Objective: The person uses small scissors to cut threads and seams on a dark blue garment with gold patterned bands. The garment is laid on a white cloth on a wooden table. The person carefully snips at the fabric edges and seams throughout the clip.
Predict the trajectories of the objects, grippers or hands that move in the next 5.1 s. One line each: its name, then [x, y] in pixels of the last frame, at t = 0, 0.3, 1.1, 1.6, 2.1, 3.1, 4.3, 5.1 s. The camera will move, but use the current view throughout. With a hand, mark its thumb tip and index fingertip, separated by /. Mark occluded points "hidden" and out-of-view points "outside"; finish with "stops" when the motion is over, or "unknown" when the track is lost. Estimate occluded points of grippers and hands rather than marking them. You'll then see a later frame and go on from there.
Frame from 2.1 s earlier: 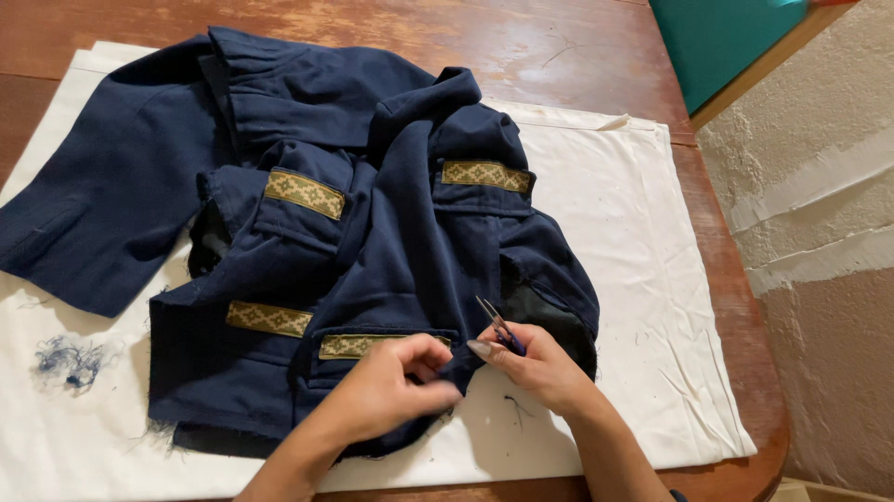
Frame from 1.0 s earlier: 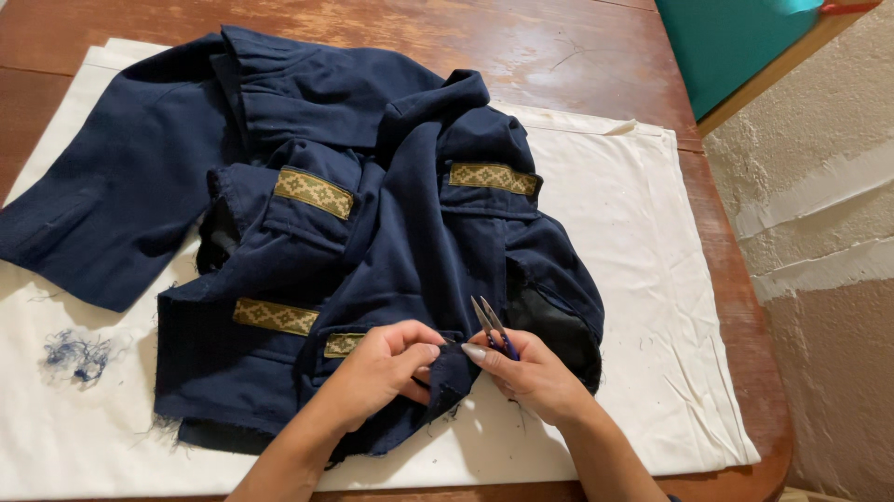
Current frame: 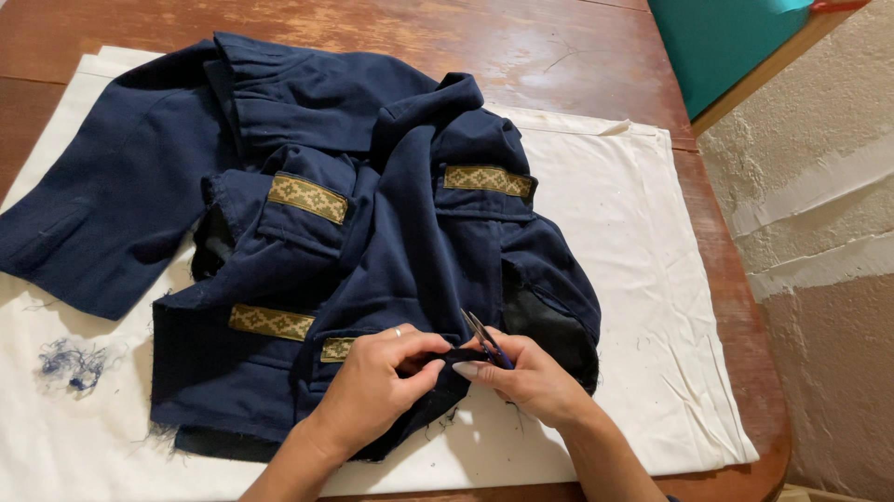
left hand: [438, 365]/[449, 354] [438, 360]/[447, 349] [426, 352]/[435, 347] [440, 363]/[446, 353] [436, 360]/[445, 354] [440, 344]/[434, 355] [436, 364]/[448, 347] [436, 350]/[439, 357]

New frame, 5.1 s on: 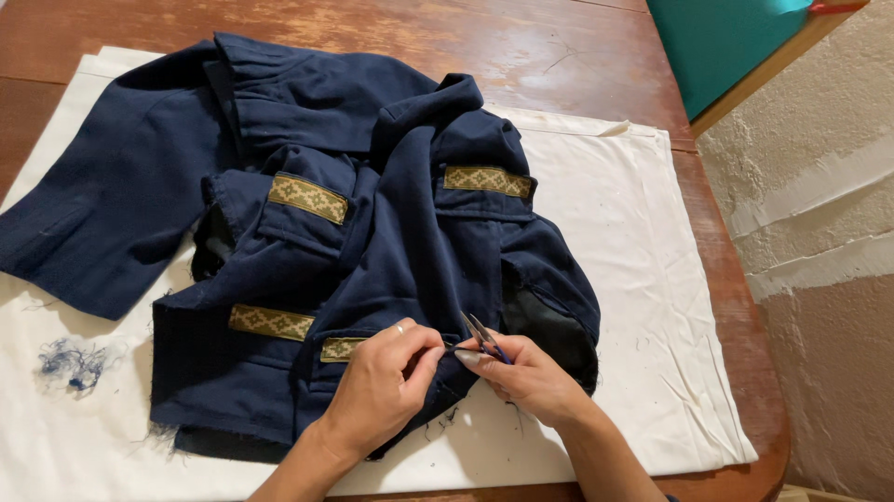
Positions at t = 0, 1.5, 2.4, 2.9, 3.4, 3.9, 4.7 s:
left hand: [436, 350]/[439, 358] [436, 362]/[440, 356] [429, 346]/[431, 349] [417, 336]/[423, 343] [435, 356]/[439, 354] [438, 359]/[439, 359] [432, 340]/[440, 341]
right hand: [466, 358]/[453, 357] [466, 349]/[459, 355] [462, 353]/[464, 356] [452, 366]/[465, 371] [459, 360]/[483, 370] [458, 361]/[475, 373] [461, 359]/[458, 353]

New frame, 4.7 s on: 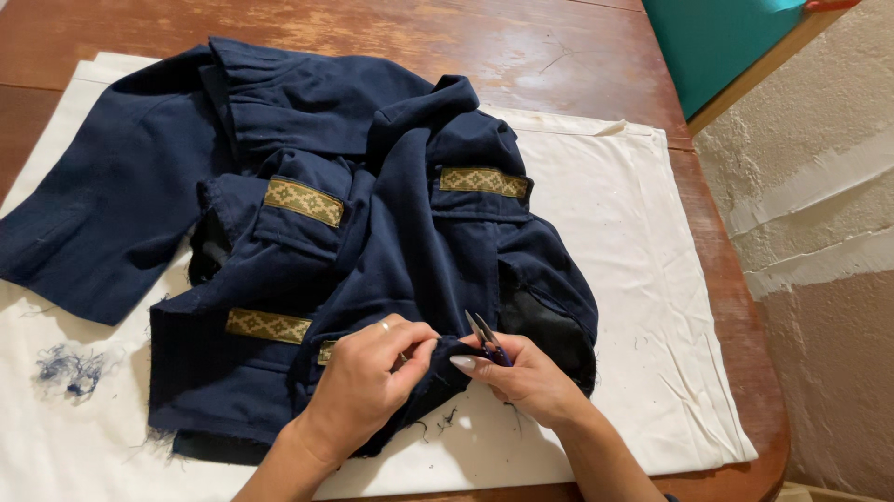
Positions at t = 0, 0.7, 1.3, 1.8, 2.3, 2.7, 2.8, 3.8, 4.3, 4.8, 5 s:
small thread snips with blue handle: [489, 342] [490, 343] [491, 340] [492, 336] [492, 336] [492, 336] [492, 336] [494, 330] [494, 330] [481, 432] [461, 440]
left hand: [428, 343]/[436, 344] [428, 328]/[426, 338] [425, 333]/[430, 333] [439, 357]/[441, 342] [440, 349]/[441, 348] [427, 332]/[429, 340] [422, 326]/[426, 334] [464, 432]/[485, 389] [432, 461]/[452, 433] [432, 440]/[426, 373] [424, 448]/[422, 362]
right hand: [458, 361]/[455, 355] [458, 362]/[456, 355] [460, 354]/[450, 352] [465, 348]/[463, 351] [467, 347]/[460, 351] [467, 348]/[461, 349] [468, 346]/[463, 349] [470, 345]/[463, 343] [467, 342]/[454, 347] [462, 451]/[463, 422] [461, 459]/[443, 427]

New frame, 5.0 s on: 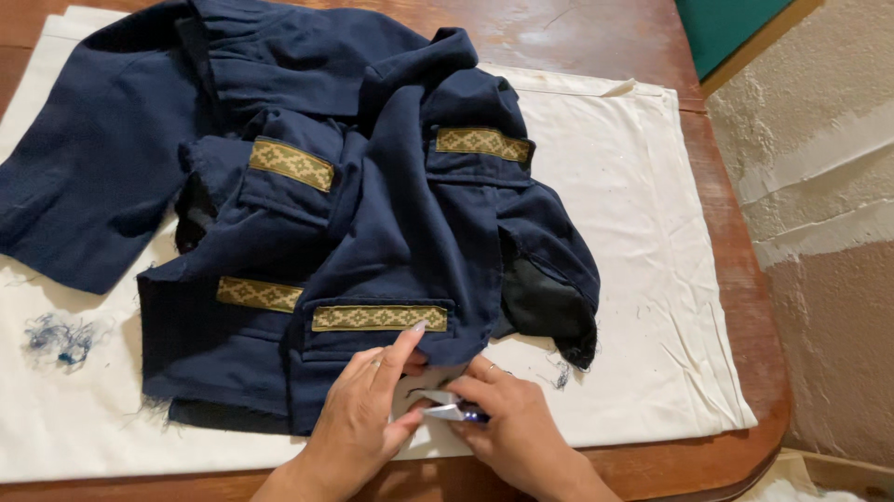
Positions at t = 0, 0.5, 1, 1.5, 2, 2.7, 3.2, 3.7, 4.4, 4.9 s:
small thread snips with blue handle: [458, 409] [450, 395] [480, 397] [588, 392] [542, 388] [603, 377] [641, 367] [546, 337] [494, 297] [485, 294]
small tuft of dark thread scraps: [422, 392] [424, 390] [458, 386] [562, 373] [533, 364] [596, 362] [577, 369] stops
left hand: [421, 416]/[418, 331] [397, 395]/[410, 317] [412, 387]/[414, 316] [432, 339]/[439, 330] [424, 324]/[422, 318] [418, 332]/[422, 329] [403, 311]/[411, 322] [393, 305]/[389, 315] [392, 303]/[384, 311] [408, 309]/[397, 312]
right hand: [458, 427]/[440, 396] [447, 403]/[448, 384] [483, 409]/[475, 386] [585, 403]/[578, 381] [539, 396]/[534, 372] [579, 379]/[579, 376] [612, 371]/[626, 345] [517, 345]/[523, 313] [485, 315]/[462, 287] [474, 298]/[470, 307]

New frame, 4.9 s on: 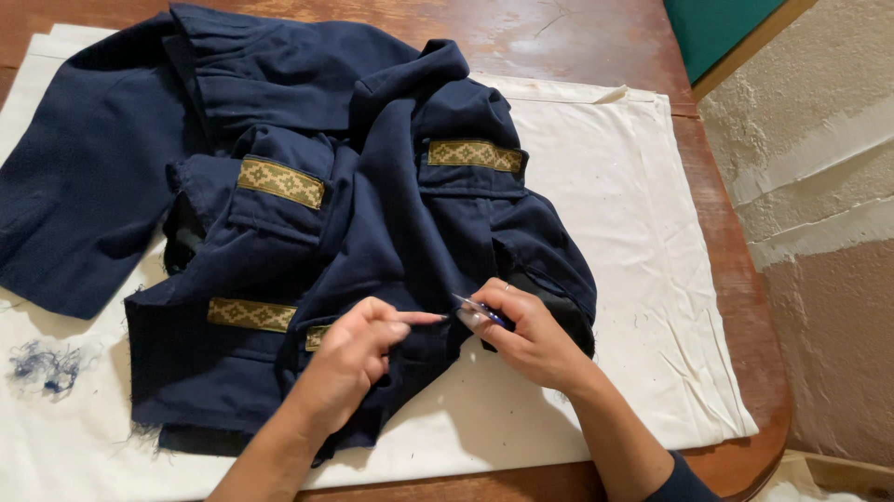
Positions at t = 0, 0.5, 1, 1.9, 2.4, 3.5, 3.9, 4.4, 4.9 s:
small thread snips with blue handle: [481, 311] [495, 293] [496, 296] [513, 293] [485, 328] [487, 336] [473, 343] [477, 341] [488, 328]
left hand: [403, 327]/[392, 331] [432, 316]/[444, 312] [420, 311]/[434, 310] [417, 304]/[437, 302] stops
right hand: [470, 314]/[466, 323] [482, 296]/[470, 286] [477, 300]/[468, 286] [506, 304]/[502, 298] [463, 337]/[493, 326] [467, 346]/[493, 335] [484, 350]/[483, 374] [482, 353]/[487, 377] [493, 333]/[489, 367]

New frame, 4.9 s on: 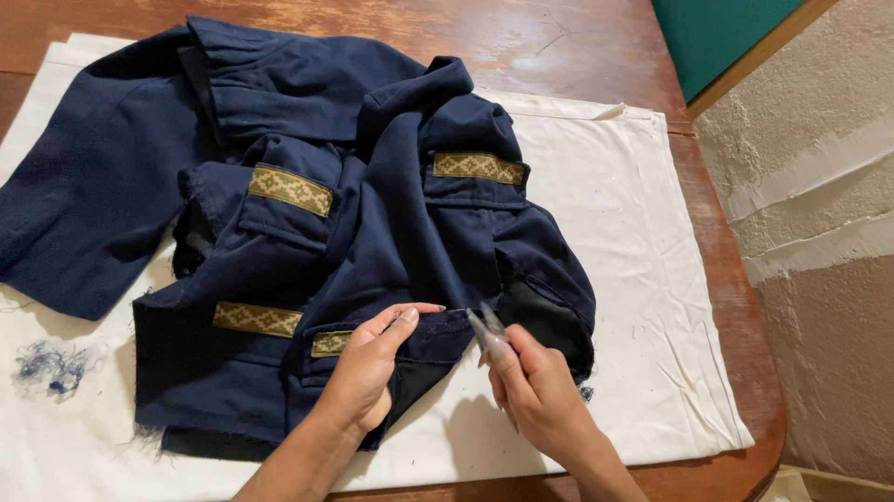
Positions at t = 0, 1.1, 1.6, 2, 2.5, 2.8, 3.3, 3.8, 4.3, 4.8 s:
small thread snips with blue handle: [490, 335] [514, 309] [464, 355] [465, 346] [458, 360] [458, 357] [457, 345] [496, 348] [484, 352] [500, 332]
right hand: [495, 340]/[491, 374] [522, 337]/[509, 339] [467, 362]/[471, 394] [465, 350]/[483, 392] [463, 371]/[474, 403] [459, 363]/[467, 398] [456, 350]/[475, 390] [502, 358]/[501, 388] [486, 356]/[492, 395] [505, 339]/[497, 368]

